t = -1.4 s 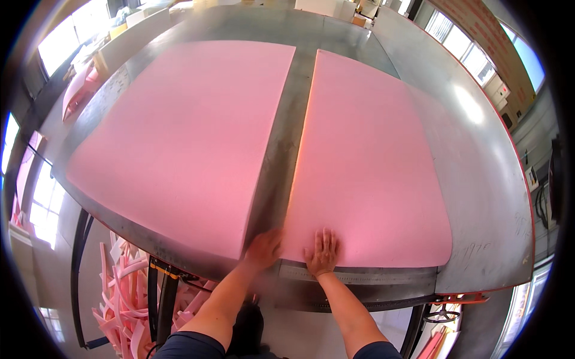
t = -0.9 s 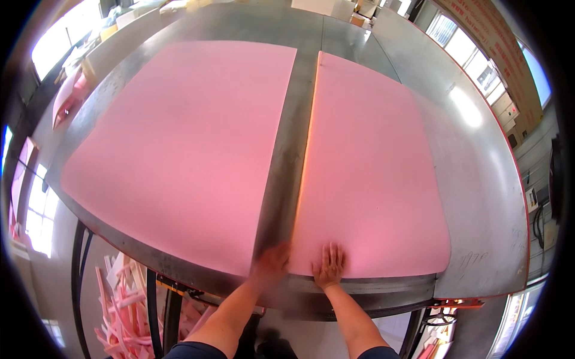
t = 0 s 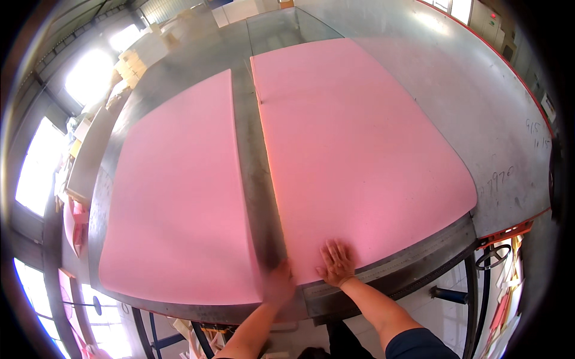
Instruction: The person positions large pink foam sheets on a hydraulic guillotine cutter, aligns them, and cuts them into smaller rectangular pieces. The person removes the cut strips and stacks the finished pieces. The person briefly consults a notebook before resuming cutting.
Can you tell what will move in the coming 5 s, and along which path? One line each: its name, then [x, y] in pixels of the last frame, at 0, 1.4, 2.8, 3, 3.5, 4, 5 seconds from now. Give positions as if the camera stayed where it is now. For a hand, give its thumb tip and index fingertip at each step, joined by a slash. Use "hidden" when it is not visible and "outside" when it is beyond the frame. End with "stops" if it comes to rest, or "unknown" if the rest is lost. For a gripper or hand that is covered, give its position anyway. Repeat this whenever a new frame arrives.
pink foam sheet: [355, 148] [365, 189] [369, 228] [370, 228] [369, 229] [364, 226] [335, 190]
sliding metal cutter table: [252, 153] [264, 194] [272, 223] [272, 225] [271, 222] [265, 221] [249, 213]

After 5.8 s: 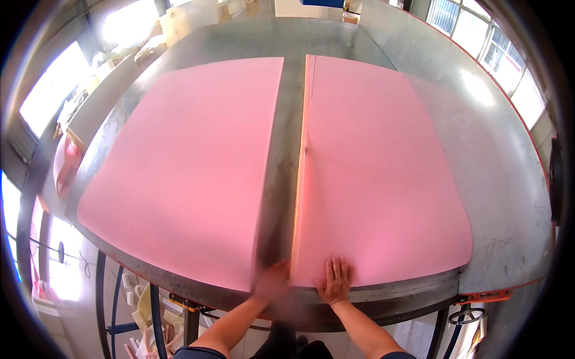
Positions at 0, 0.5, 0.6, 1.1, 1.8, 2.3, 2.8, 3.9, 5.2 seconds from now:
pink foam sheet: [379, 171] [381, 204] [384, 221] [387, 236] [386, 224] [385, 233] [391, 266] stops
long pink foam strip: [301, 175] [290, 198] [283, 213] [292, 226] [295, 215] [292, 215] [258, 262] hidden outside
sliding metal cutter table: [286, 157] [268, 207] [243, 236] [254, 262] [253, 238] [257, 248] outside stops
left hand: [291, 279]/[290, 265] [279, 308]/[279, 295] [272, 326]/[271, 312] [282, 338]/[279, 324] [286, 339]/[284, 326] [284, 332]/[281, 319] [261, 341]/[262, 333] unknown
right hand: [317, 279]/[330, 261] [305, 306]/[320, 288] [299, 324]/[314, 307] [306, 338]/[321, 322] [310, 336]/[325, 320] [308, 329]/[320, 314] outside/[287, 343] outside outside

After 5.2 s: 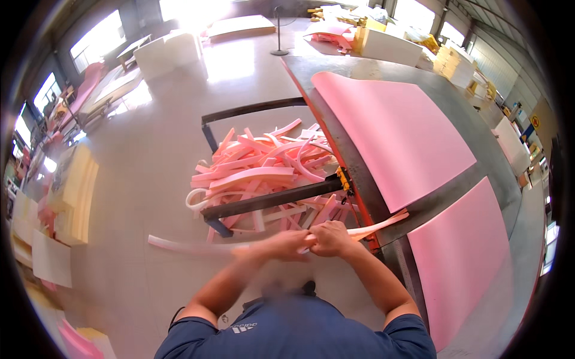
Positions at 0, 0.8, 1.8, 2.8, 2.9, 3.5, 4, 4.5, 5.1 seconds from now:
pink foam sheet: [463, 256] [463, 256] [441, 260] [365, 317] [347, 329] outside [157, 351] [157, 351] hidden
wide pink foam sheet: [400, 135] [400, 135] [400, 135] [400, 135] [400, 135] [400, 135] [400, 135] [400, 135] [387, 135]
long pink foam strip: [301, 242] [341, 179] [224, 95] hidden hidden hidden hidden hidden hidden
left hand: [308, 260]/[316, 241] [337, 194]/[337, 171] [230, 80]/[219, 69] [451, 230]/[447, 237] [457, 241]/[460, 245] outside [246, 306]/[242, 317] [309, 225]/[313, 222] [338, 188]/[333, 195]
right hand: [313, 243]/[317, 238] [370, 163]/[364, 172] [388, 301]/[378, 300] outside outside [52, 272]/[37, 272] [84, 266]/[78, 259] [270, 346]/[271, 345] [290, 350]/[290, 349]

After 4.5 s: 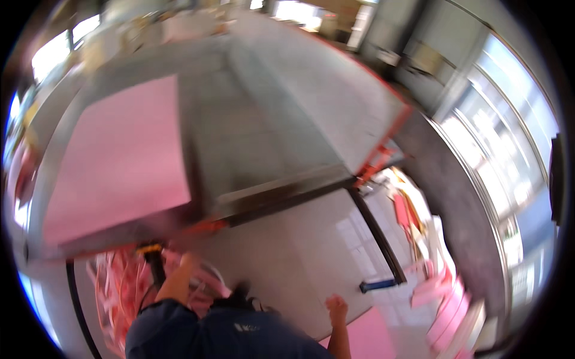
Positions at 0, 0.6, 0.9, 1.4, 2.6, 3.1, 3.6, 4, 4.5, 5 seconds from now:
wide pink foam sheet: [121, 157] [126, 154] [123, 154] [118, 163] [178, 151] [245, 125] [242, 126] [236, 128] [240, 140] [239, 136]
left hand: [199, 263]/[195, 259] [164, 230]/[170, 235] [160, 242]/[162, 243] [184, 247]/[180, 246] [118, 294]/[121, 287] [149, 247]/[153, 243] [157, 228]/[160, 224] [167, 225]/[169, 228] [165, 236]/[168, 239] [162, 229]/[165, 231]
right hand: [334, 297]/[332, 296] [335, 278]/[334, 278] [343, 253]/[342, 253] [257, 226]/[257, 222] [257, 169]/[260, 170] [318, 160]/[321, 163] [316, 197]/[314, 201] [306, 197]/[307, 200] [311, 208]/[309, 213] [312, 202]/[309, 206]

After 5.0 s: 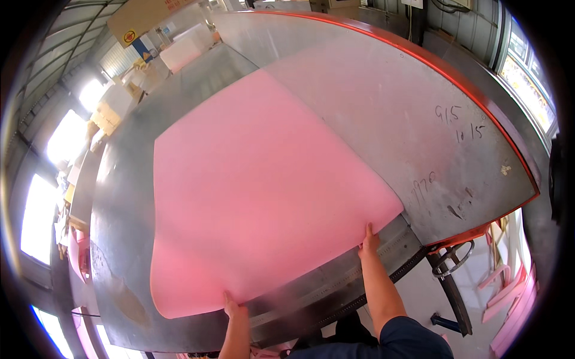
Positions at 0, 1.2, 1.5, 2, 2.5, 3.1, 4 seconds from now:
wide pink foam sheet: [261, 193] [261, 189] [241, 191] [248, 205] [256, 192] [247, 127] [249, 148]
sliding metal cutter table: [234, 188] [234, 188] [234, 188] [247, 208] [245, 200] [231, 138] [226, 159]
left hand: [223, 290]/[228, 288] [281, 289]/[278, 288] [262, 273]/[251, 262] [257, 298]/[246, 282] [265, 321]/[255, 307] [237, 246]/[229, 232] [252, 251]/[242, 239]
right hand: [370, 223]/[369, 224] [369, 232]/[370, 236] [270, 277]/[269, 262] [288, 284]/[285, 267] [298, 310]/[301, 294] [267, 235]/[268, 220] [279, 232]/[276, 218]

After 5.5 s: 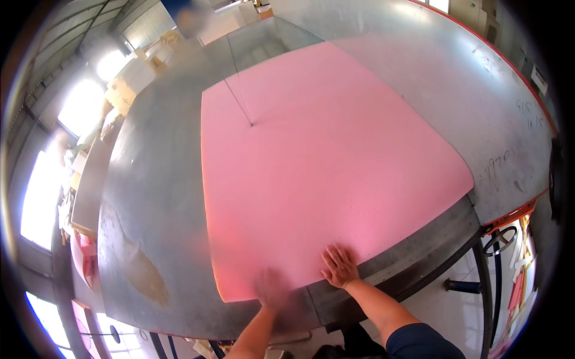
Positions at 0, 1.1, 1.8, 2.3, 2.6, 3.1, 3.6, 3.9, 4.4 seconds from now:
wide pink foam sheet: [323, 166] [317, 171] [319, 173] [319, 176] [319, 177] [319, 180] [322, 170] [315, 165] [312, 162]
sliding metal cutter table: [265, 166] [261, 175] [257, 175] [255, 177] [254, 176] [258, 181] [265, 174] [267, 175] [272, 171]
left hand: [286, 284]/[277, 270] [269, 274]/[259, 259] [258, 259]/[250, 244] [252, 251]/[244, 237] [253, 250]/[244, 236] [257, 257]/[247, 243] [263, 255]/[253, 239] [276, 267]/[263, 249] [297, 278]/[282, 260]
right hand: [325, 271]/[324, 254] [310, 261]/[310, 245] [300, 247]/[303, 228] [296, 238]/[299, 219] [298, 237]/[301, 218] [301, 244]/[305, 224] [307, 244]/[311, 223] [316, 250]/[319, 230] [333, 260]/[337, 239]

